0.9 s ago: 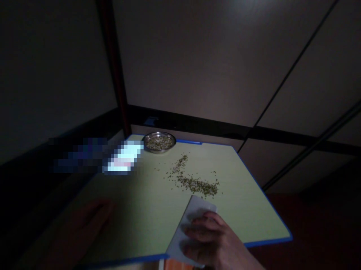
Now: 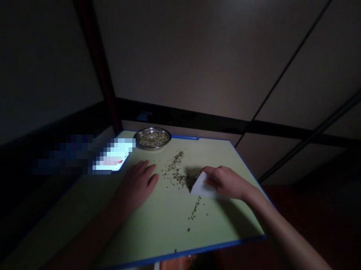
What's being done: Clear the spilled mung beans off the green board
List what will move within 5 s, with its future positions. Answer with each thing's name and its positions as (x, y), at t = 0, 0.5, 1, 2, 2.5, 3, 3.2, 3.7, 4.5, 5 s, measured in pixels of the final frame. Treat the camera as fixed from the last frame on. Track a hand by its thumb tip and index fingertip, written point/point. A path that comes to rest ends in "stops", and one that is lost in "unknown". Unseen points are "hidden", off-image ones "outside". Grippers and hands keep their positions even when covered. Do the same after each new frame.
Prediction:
white paper card: (208, 187) (202, 194) (196, 224) (222, 194) (173, 224) (192, 178) (200, 170) (162, 234) (181, 177) (167, 169)
spilled mung beans: (185, 176) (185, 176) (189, 180) (187, 179) (187, 179) (177, 162) (183, 167) (195, 172) (200, 176) (203, 178)
left hand: (156, 176)/(155, 167) (156, 176)/(154, 164) (156, 176)/(152, 162) (151, 173)/(152, 162) (139, 170)/(144, 164) (138, 170)/(140, 163) (138, 170)/(140, 163) (135, 170)/(137, 160) (130, 168)/(132, 159) (127, 166)/(128, 159)
right hand: (210, 182)/(205, 182) (201, 189)/(196, 189) (189, 215)/(186, 214) (220, 186)/(216, 180) (172, 209)/(173, 201) (187, 164)/(191, 162) (196, 158)/(199, 156) (163, 216)/(167, 210) (184, 161)/(185, 157) (171, 156)/(172, 155)

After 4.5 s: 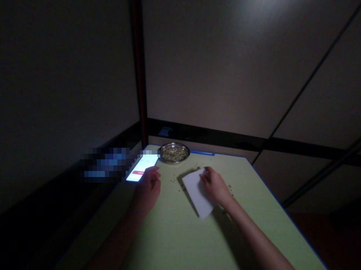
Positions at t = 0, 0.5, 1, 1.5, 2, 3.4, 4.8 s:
white paper card: (200, 192) (186, 182) (210, 174) (212, 177) (215, 181) (248, 217) (233, 165)
spilled mung beans: (219, 193) (221, 195) (224, 196) (219, 191) (220, 195) (219, 211) (212, 193)
left hand: (157, 179)/(159, 172) (155, 178)/(156, 171) (158, 181)/(159, 173) (160, 182)/(161, 177) (162, 182)/(162, 179) stops
right hand: (203, 176)/(203, 172) (190, 170)/(191, 169) (213, 161)/(216, 161) (207, 155)/(207, 154) (224, 187)/(212, 182) (251, 215)/(249, 219) (233, 161)/(232, 159)

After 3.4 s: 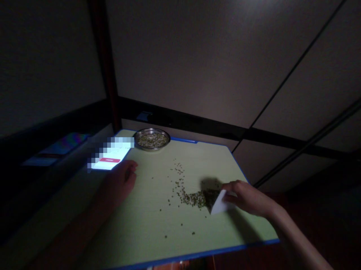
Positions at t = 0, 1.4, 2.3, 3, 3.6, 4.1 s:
white paper card: (222, 201) (214, 153) (192, 189) (192, 198) (191, 173) (188, 168)
spilled mung beans: (196, 197) (192, 180) (184, 194) (178, 185) (191, 184) (208, 183)
right hand: (226, 199)/(223, 202) (214, 150)/(213, 148) (202, 193)/(193, 190) (188, 190)/(192, 192) (185, 165)/(189, 167) (183, 160)/(186, 161)

